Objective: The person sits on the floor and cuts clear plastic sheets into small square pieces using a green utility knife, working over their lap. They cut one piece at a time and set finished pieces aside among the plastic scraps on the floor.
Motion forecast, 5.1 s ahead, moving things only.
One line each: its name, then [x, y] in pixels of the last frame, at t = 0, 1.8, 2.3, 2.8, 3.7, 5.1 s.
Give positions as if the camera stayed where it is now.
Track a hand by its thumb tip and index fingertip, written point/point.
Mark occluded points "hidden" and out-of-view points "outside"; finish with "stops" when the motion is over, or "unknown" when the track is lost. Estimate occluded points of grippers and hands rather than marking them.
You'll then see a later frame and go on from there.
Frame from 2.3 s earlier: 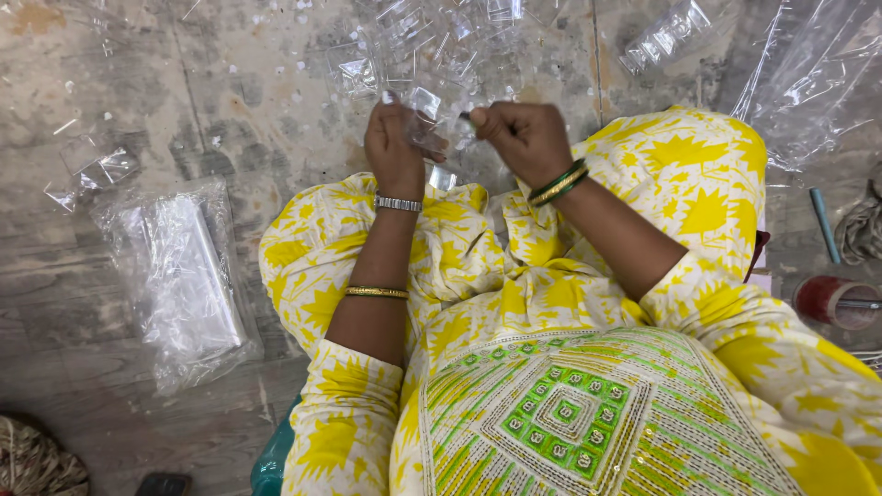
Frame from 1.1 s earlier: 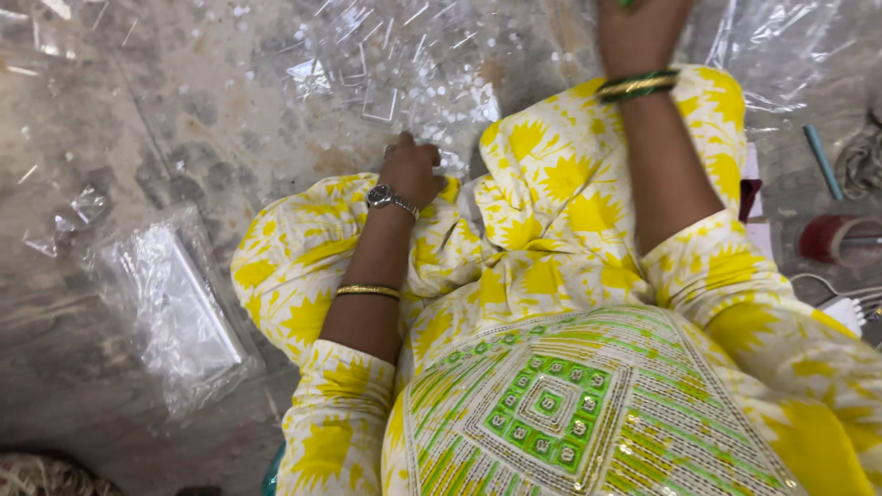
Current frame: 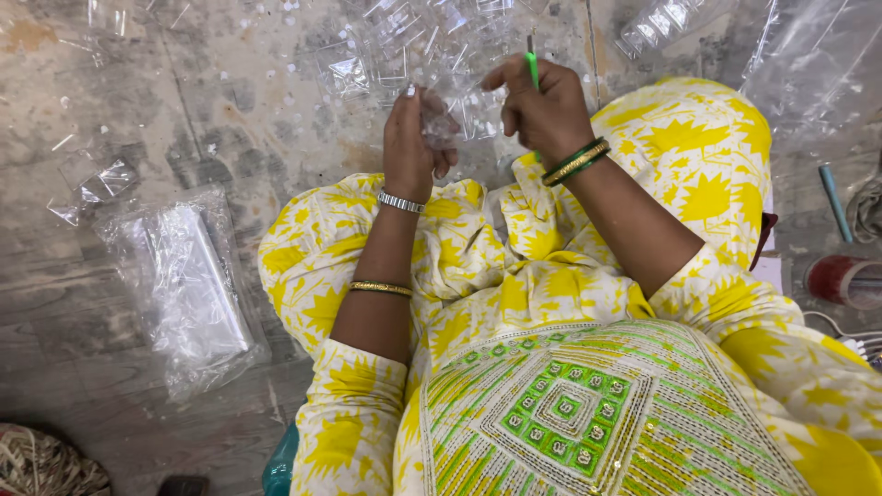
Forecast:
green utility knife: [532, 66] hidden [434, 138] [494, 113] [476, 136] [471, 116]
small clear plastic box: hidden hidden [419, 112] [435, 121] [412, 138] [423, 125]
left hand: [411, 92]/[436, 103] [373, 96]/[384, 107] [338, 118]/[351, 119] [389, 102]/[434, 100] [390, 117]/[410, 120] [383, 94]/[424, 101]

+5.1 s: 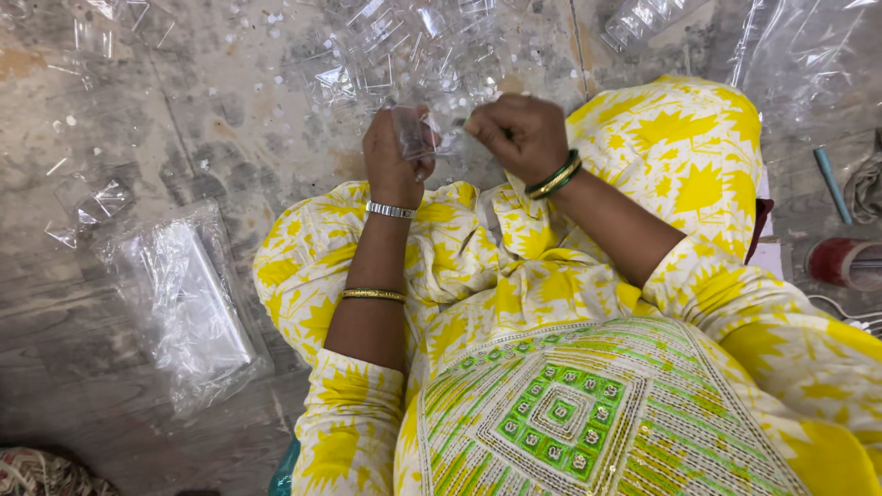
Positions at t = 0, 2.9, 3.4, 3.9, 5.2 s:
green utility knife: [466, 123] [507, 133] [507, 133] [507, 133] [495, 91]
left hand: [379, 105]/[420, 109] [364, 130]/[378, 126] [354, 120]/[391, 122] [311, 134]/[398, 120] [312, 141]/[372, 114]

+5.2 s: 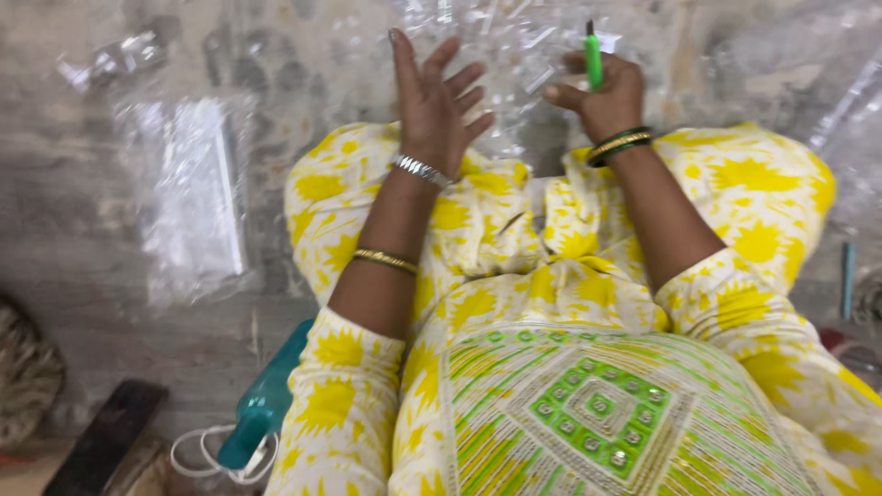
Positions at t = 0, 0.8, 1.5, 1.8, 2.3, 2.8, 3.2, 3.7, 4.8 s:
green utility knife: [594, 61] [548, 88] [547, 118] [573, 90] [544, 87] [574, 89] [564, 101] [520, 114] hidden
small clear plastic box: [540, 76] [481, 95] [466, 100] [500, 102] [484, 102] [499, 85] [483, 112] [482, 111] hidden
left hand: [398, 47]/[460, 40] [455, 42]/[468, 83] [440, 44]/[453, 88] [472, 67]/[479, 63] [455, 54]/[480, 91] [463, 69]/[477, 57] [464, 55]/[480, 81] [462, 54]/[476, 79] [422, 54]/[435, 86]
right hand: [549, 91]/[566, 64] [547, 86]/[552, 99] [543, 112]/[536, 138] [534, 91]/[536, 92] [544, 86]/[552, 101] [539, 88]/[535, 97] [537, 97]/[533, 101] [523, 114]/[536, 128] unknown

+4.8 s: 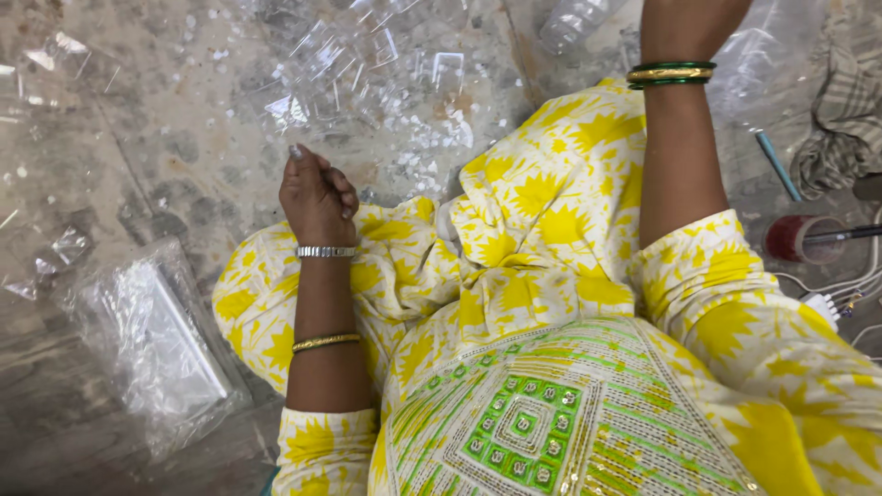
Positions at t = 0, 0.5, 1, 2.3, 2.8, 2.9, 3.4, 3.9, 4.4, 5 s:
green utility knife: hidden [565, 6] [448, 99] [481, 82] [481, 82] [481, 82] [481, 82] [459, 91] [464, 54] [430, 160]
small clear plastic box: [446, 74] [446, 74] [400, 140] [384, 165] hidden hidden hidden hidden hidden hidden
small clear plastic box: hidden hidden hidden hidden hidden hidden hidden [326, 91] [335, 141] [369, 169]
left hand: [294, 146]/[321, 165] [263, 151]/[320, 175] [348, 135]/[362, 130] [327, 143]/[356, 146] [320, 146]/[341, 150] [323, 149]/[339, 152] [352, 149]/[342, 147] [350, 145]/[315, 107] [307, 117]/[325, 134] [325, 139]/[361, 148]

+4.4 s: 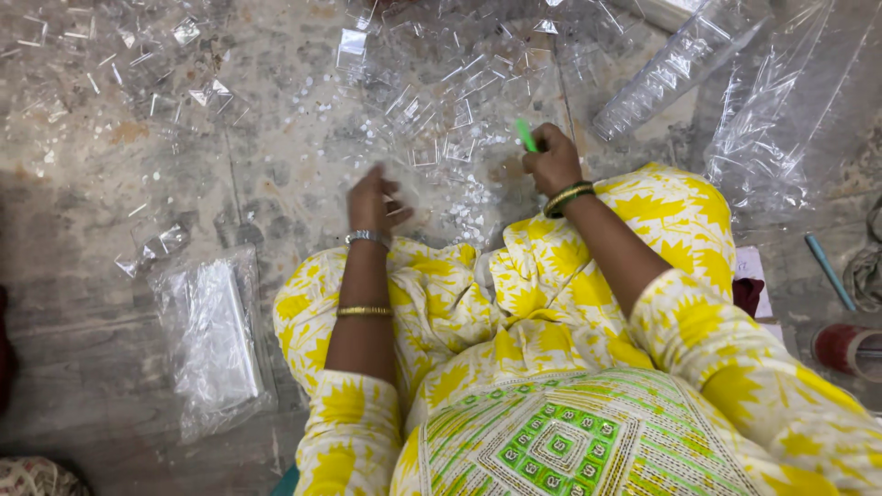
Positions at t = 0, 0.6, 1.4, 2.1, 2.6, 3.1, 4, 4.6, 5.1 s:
green utility knife: [526, 136] [483, 221] [453, 250] [452, 218] [526, 175] stops
long stack of clear plastic boxes: [671, 69] [671, 69] [671, 69] [671, 69] [671, 69] [671, 69] [583, 130] [433, 292] [455, 256]
small clear plastic box: [402, 193] [429, 220] [419, 214] [432, 216] [454, 209] hidden hidden hidden hidden
left hand: [384, 170]/[395, 186] [396, 191]/[424, 202] [388, 195]/[404, 203] [404, 195]/[416, 203] [409, 195]/[430, 192] [403, 196]/[424, 189] [459, 211]/[431, 165] [365, 181]/[380, 175] [424, 156]/[421, 162]
right hand: [519, 159]/[523, 150] [467, 230]/[462, 198] [471, 232]/[486, 250] [469, 202]/[486, 216] [470, 227]/[474, 163] unknown

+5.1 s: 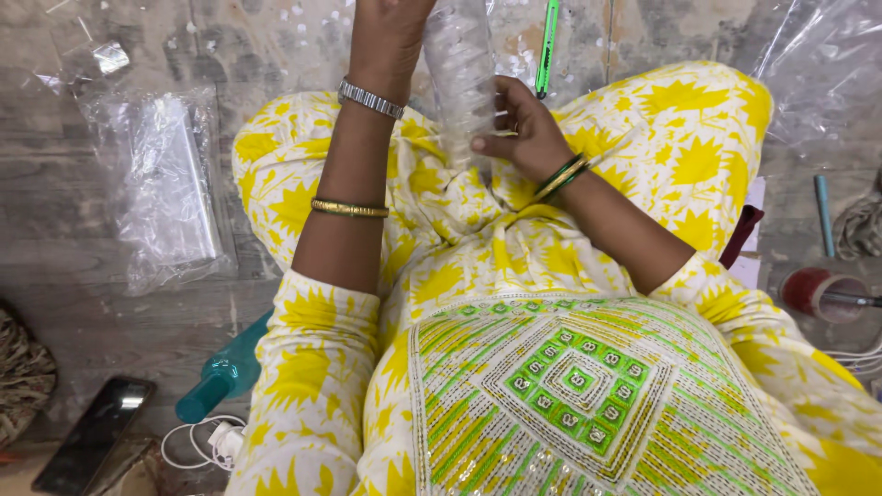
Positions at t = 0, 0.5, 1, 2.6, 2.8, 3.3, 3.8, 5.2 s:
long stack of clear plastic boxes: [462, 76] [472, 96] [538, 56] [610, 89] [564, 105] [533, 117] [536, 117] [443, 108]
left hand: outside outside [518, 136]/[471, 60] [380, 89]/[437, 85] [389, 87]/[440, 99] [171, 21]/outside unknown
right hand: [477, 149]/[481, 91] [509, 119]/[492, 59] [545, 113]/[540, 14] [537, 173]/[576, 60] [522, 169]/[555, 60] [499, 206]/[522, 98] [515, 193]/[546, 68] [475, 215]/[483, 138]

